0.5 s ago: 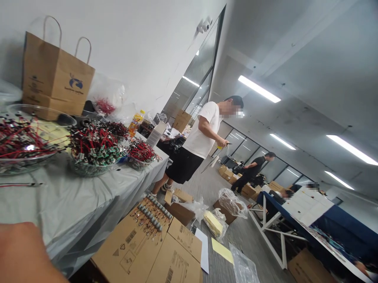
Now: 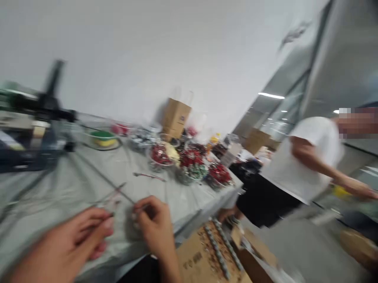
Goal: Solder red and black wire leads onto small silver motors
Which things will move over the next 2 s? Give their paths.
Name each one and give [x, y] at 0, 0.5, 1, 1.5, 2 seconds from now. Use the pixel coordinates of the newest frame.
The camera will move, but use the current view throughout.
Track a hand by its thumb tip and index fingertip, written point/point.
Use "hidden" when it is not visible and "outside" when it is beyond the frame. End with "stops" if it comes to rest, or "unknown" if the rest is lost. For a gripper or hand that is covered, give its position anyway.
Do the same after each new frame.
small silver motor with red and black wires: hidden [88, 211] [61, 219] [42, 220] [45, 215]
right hand: [130, 209]/[130, 211] [130, 206]/[129, 210] [122, 216]/[120, 212] [26, 257]/outside [23, 247]/[3, 273]

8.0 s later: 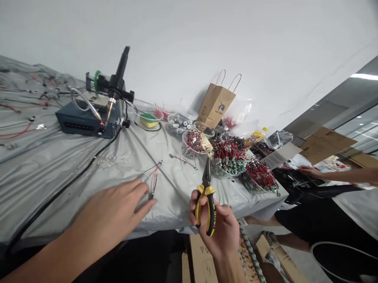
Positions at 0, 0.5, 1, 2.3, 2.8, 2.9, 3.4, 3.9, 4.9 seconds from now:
yellow and black needle-nose pliers: [206, 197] [186, 229] [165, 236] hidden [160, 231] [160, 232] [157, 238] [153, 236] [168, 253]
left hand: [151, 198]/[146, 201] [146, 198]/[145, 200] [148, 190]/[144, 191] [146, 192]/[140, 195] [147, 193]/[137, 195] [147, 193]/[136, 194] [146, 194]/[141, 195] [146, 193]/[142, 194] [141, 190]/[143, 189]
right hand: [216, 201]/[201, 201] [190, 249]/[176, 256] [161, 253]/[159, 262] unknown

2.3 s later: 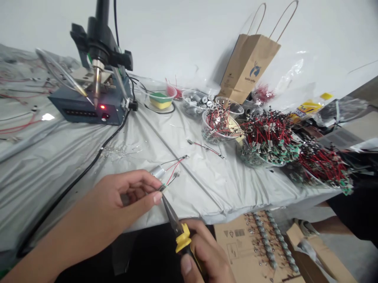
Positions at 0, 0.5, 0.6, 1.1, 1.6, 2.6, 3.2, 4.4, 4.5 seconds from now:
small silver motor with red and black wires: [158, 173] [157, 173] [157, 173] [157, 173] [153, 173] [150, 176] stops
yellow and black needle-nose pliers: hidden [182, 240] [182, 240] [180, 243] [175, 243] [200, 267] [205, 274] [241, 174] [242, 178]
left hand: [162, 190]/[156, 191] [162, 192]/[153, 191] [162, 192]/[152, 190] [162, 193]/[156, 192] [162, 192]/[158, 190] [153, 192]/[157, 187] [191, 194]/[185, 195] unknown

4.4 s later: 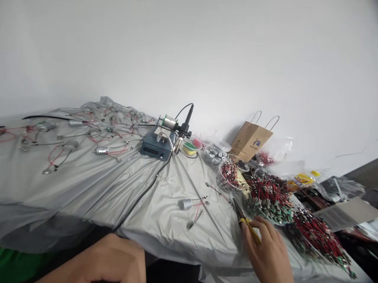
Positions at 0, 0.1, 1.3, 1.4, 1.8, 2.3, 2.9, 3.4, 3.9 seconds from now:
small silver motor with red and black wires: [185, 204] [185, 204] [185, 204] [185, 204] [185, 204] [183, 205] [173, 211] [151, 210] [137, 204]
right hand: [243, 224]/[245, 226] [236, 219]/[236, 217] [194, 196]/[184, 195] [203, 197]/[196, 196] [190, 229]/[188, 224] [195, 228]/[194, 223] [179, 223]/[180, 212] [157, 217]/[156, 214] [143, 214]/[144, 209]

